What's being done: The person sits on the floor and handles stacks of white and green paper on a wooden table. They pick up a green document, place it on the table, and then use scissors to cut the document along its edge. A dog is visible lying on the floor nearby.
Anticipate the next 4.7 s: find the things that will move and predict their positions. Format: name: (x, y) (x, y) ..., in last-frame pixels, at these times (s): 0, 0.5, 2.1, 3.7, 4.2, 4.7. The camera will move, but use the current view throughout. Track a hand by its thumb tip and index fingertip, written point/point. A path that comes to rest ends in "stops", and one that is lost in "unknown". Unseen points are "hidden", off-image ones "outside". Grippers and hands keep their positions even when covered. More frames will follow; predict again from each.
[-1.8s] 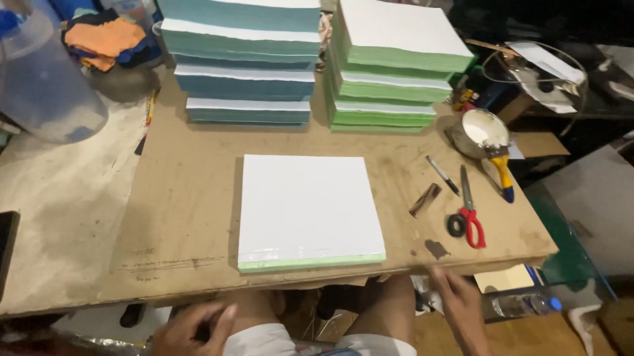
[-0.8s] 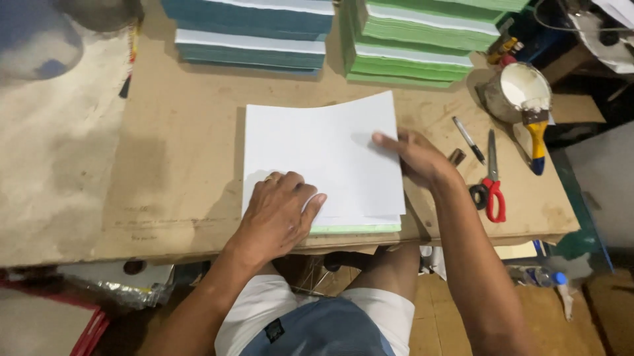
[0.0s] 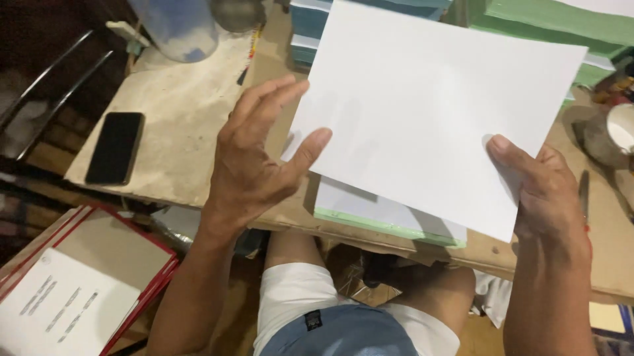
white paper sheet: (436, 119) (242, 159) (442, 8) (415, 103) (207, 160) (209, 161)
white paper sheet: (381, 208) (381, 208) (411, 180) hidden outside outside
left hand: (323, 135)/(304, 83) (176, 146)/(181, 126) (284, 3)/outside (332, 106)/(324, 80) (173, 143)/(169, 129) unknown
right hand: (494, 142)/(486, 140) (369, 167)/(356, 151) (460, 151)/(477, 130) unknown

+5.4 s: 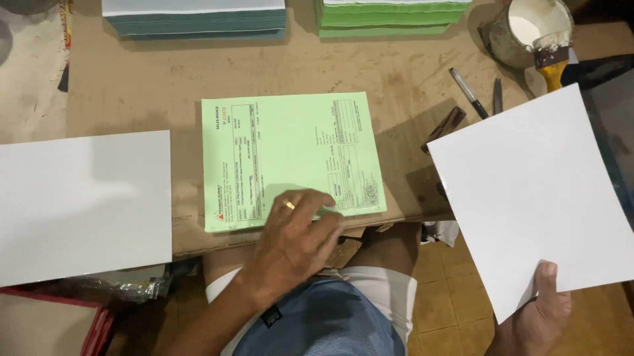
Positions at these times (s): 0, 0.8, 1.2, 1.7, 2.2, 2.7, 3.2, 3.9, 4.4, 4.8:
white paper sheet: (540, 198) (542, 198) (538, 192) (502, 141) (280, 135) (118, 148) outside hidden hidden hidden
left hand: (337, 224)/(333, 221) (325, 201)/(343, 198) (351, 215)/(351, 209) (309, 183)/(310, 153) (138, 168)/(162, 129) (2, 194)/outside (44, 232)/(42, 195) (291, 243)/(291, 242) (326, 216)/(323, 221) (314, 222)/(321, 217)
right hand: (550, 263)/(555, 233) (550, 260)/(550, 238) (547, 258)/(543, 239) (531, 211)/(529, 175) (353, 157)/(350, 155) (212, 148)/(217, 155) outside (388, 169)/(382, 168) (374, 220)/(368, 215) (363, 221)/(366, 215)

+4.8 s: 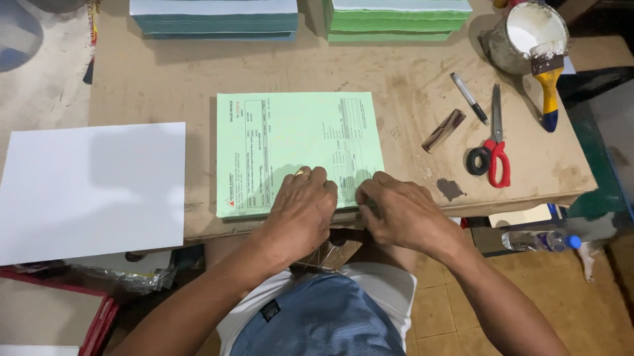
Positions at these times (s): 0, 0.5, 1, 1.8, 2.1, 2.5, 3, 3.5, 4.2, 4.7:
left hand: (315, 210)/(321, 206) (331, 212)/(339, 206) (340, 207)/(341, 208) (337, 209)/(345, 211) (334, 213)/(348, 204) (336, 211)/(357, 203) (342, 209)/(355, 206) (343, 212)/(358, 201) (342, 213)/(359, 197) (352, 206)/(355, 208)
right hand: (361, 210)/(364, 207) (367, 212)/(366, 207) (392, 202)/(385, 198) (381, 213)/(378, 207) (378, 208)/(377, 204) (378, 205)/(380, 202) (394, 203)/(382, 193) (384, 206)/(376, 196) (390, 202)/(394, 203) (387, 205)/(381, 188)

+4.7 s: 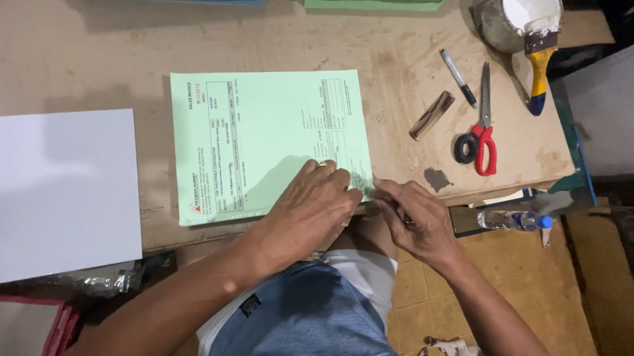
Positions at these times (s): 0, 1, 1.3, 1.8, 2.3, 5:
left hand: (337, 206)/(340, 208) (220, 234)/(212, 214) (189, 242)/(181, 227) (185, 250)/(178, 237) (185, 239)/(179, 233) unknown
right hand: (375, 202)/(369, 185) (382, 199)/(370, 189) (390, 206)/(371, 193) (389, 207)/(389, 198) (394, 206)/(394, 193) (395, 129)/(387, 81)

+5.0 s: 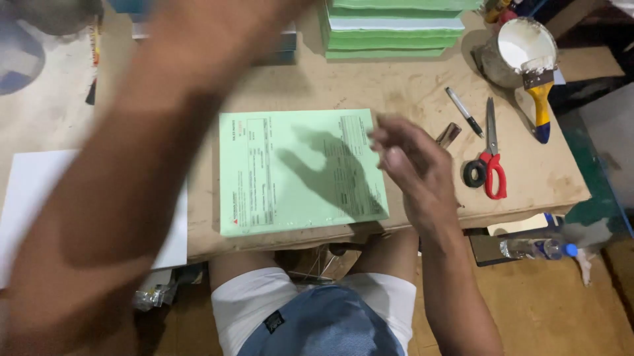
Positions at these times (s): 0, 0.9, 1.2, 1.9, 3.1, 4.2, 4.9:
white paper sheet: hidden (354, 150) (329, 162) (312, 172) (303, 174) stops
right hand: (398, 154)/(393, 117) (405, 159)/(407, 143) (373, 159)/(377, 146) (373, 158)/(370, 153) (380, 167)/(383, 152) (376, 233)/(375, 218) (378, 233)/(373, 228)

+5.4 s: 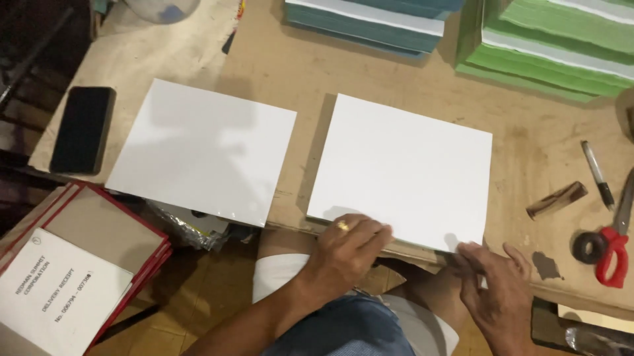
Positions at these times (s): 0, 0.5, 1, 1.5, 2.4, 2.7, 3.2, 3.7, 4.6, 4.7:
pen with black cap: (597, 175) (597, 175) (593, 154) (452, 166) (482, 141) (593, 170) (595, 182) stops
left hand: (378, 228)/(387, 229) (330, 225)/(326, 209) (347, 231)/(356, 216) (372, 237)/(375, 223) (360, 247)/(369, 219) (334, 218)/(334, 214) (326, 219)/(331, 215) (326, 219)/(327, 213) (317, 217)/(314, 211) (326, 220)/(317, 210)
right hand: (461, 259)/(465, 247) (525, 248)/(537, 223) (588, 178)/(613, 152) (426, 167)/(417, 165) (462, 155)/(447, 176) (579, 177)/(593, 177) (371, 239)/(360, 223) (475, 259)/(465, 252) (464, 255)/(472, 239) (439, 248)/(454, 233)

